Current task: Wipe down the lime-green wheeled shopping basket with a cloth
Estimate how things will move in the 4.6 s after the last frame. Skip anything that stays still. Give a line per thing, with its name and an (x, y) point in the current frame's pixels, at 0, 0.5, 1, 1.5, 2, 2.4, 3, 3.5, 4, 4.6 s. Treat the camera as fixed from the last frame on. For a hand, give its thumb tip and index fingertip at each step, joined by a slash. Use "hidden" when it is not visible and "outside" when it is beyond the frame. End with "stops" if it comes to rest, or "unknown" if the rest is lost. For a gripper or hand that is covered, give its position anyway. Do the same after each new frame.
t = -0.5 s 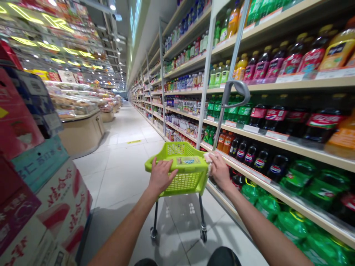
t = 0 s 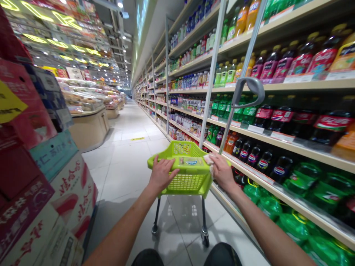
lime-green wheeled shopping basket: (183, 171) (185, 171) (186, 183) (193, 199) (193, 197) (188, 195) (187, 195) (189, 197) (191, 191) (189, 193)
crumpled whitish cloth: (209, 161) (196, 158) (226, 174) (239, 182) (230, 171) (212, 181) (222, 179) (208, 180) (205, 176) (206, 177)
left hand: (179, 169)/(177, 162) (181, 171)/(179, 162) (181, 180)/(178, 169) (180, 186)/(176, 174) (181, 187)/(177, 175) (180, 185)/(177, 173) (178, 186)/(176, 174) (211, 190)/(209, 174) (201, 182)/(202, 170) (200, 181)/(201, 173)
right hand: (211, 164)/(206, 156) (202, 159)/(196, 150) (220, 178)/(215, 170) (236, 184)/(231, 173) (231, 166)/(228, 170) (218, 186)/(210, 176) (219, 185)/(212, 172) (216, 190)/(216, 171) (217, 183)/(212, 174) (219, 188)/(214, 178)

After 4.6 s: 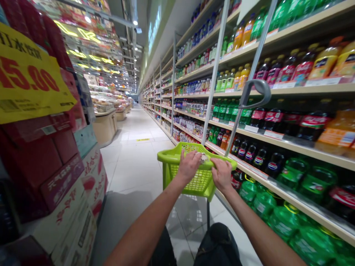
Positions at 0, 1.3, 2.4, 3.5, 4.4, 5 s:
lime-green wheeled shopping basket: (190, 171) (190, 166) (182, 171) (184, 174) (185, 174) (186, 168)
crumpled whitish cloth: (203, 157) (205, 162) (201, 172) (165, 174) (166, 174) (184, 177)
left hand: (198, 160)/(200, 155) (203, 166)/(203, 161) (196, 171)/(200, 165) (162, 171)/(166, 167) (164, 171)/(167, 166) (181, 173)/(185, 173)
right hand: (213, 167)/(210, 160) (214, 161)/(209, 156) (221, 172)/(215, 169) (211, 174)/(207, 167) (215, 173)/(211, 163) (183, 186)/(185, 173)

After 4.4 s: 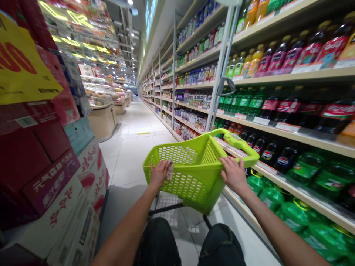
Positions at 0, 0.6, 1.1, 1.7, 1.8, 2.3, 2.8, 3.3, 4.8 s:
lime-green wheeled shopping basket: (191, 171) (195, 167) (195, 167) (195, 167) (195, 167) (195, 167) (195, 167) (195, 167) (180, 163)
crumpled whitish cloth: (169, 171) (189, 175) (202, 179) (204, 185) (206, 190) (209, 194) (207, 192) (222, 183) (221, 168)
left hand: (166, 167)/(169, 162) (187, 171)/(190, 170) (200, 173)/(200, 173) (200, 174)/(202, 177) (203, 176)/(208, 178) (205, 181)/(204, 183) (212, 191)/(208, 184) (209, 185)/(209, 184) (175, 174)/(177, 161)
right hand: (223, 169)/(219, 159) (189, 185)/(191, 170) (207, 173)/(206, 170) (208, 177)/(205, 175) (210, 178)/(209, 176) (217, 181)/(211, 179) (215, 193)/(212, 184) (231, 188)/(225, 172) (225, 175)/(218, 167)

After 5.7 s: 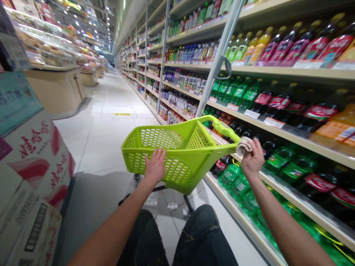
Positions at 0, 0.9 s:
crumpled whitish cloth: (243, 146) (216, 157)
right hand: (245, 153)/(243, 143) (219, 161)/(212, 154)

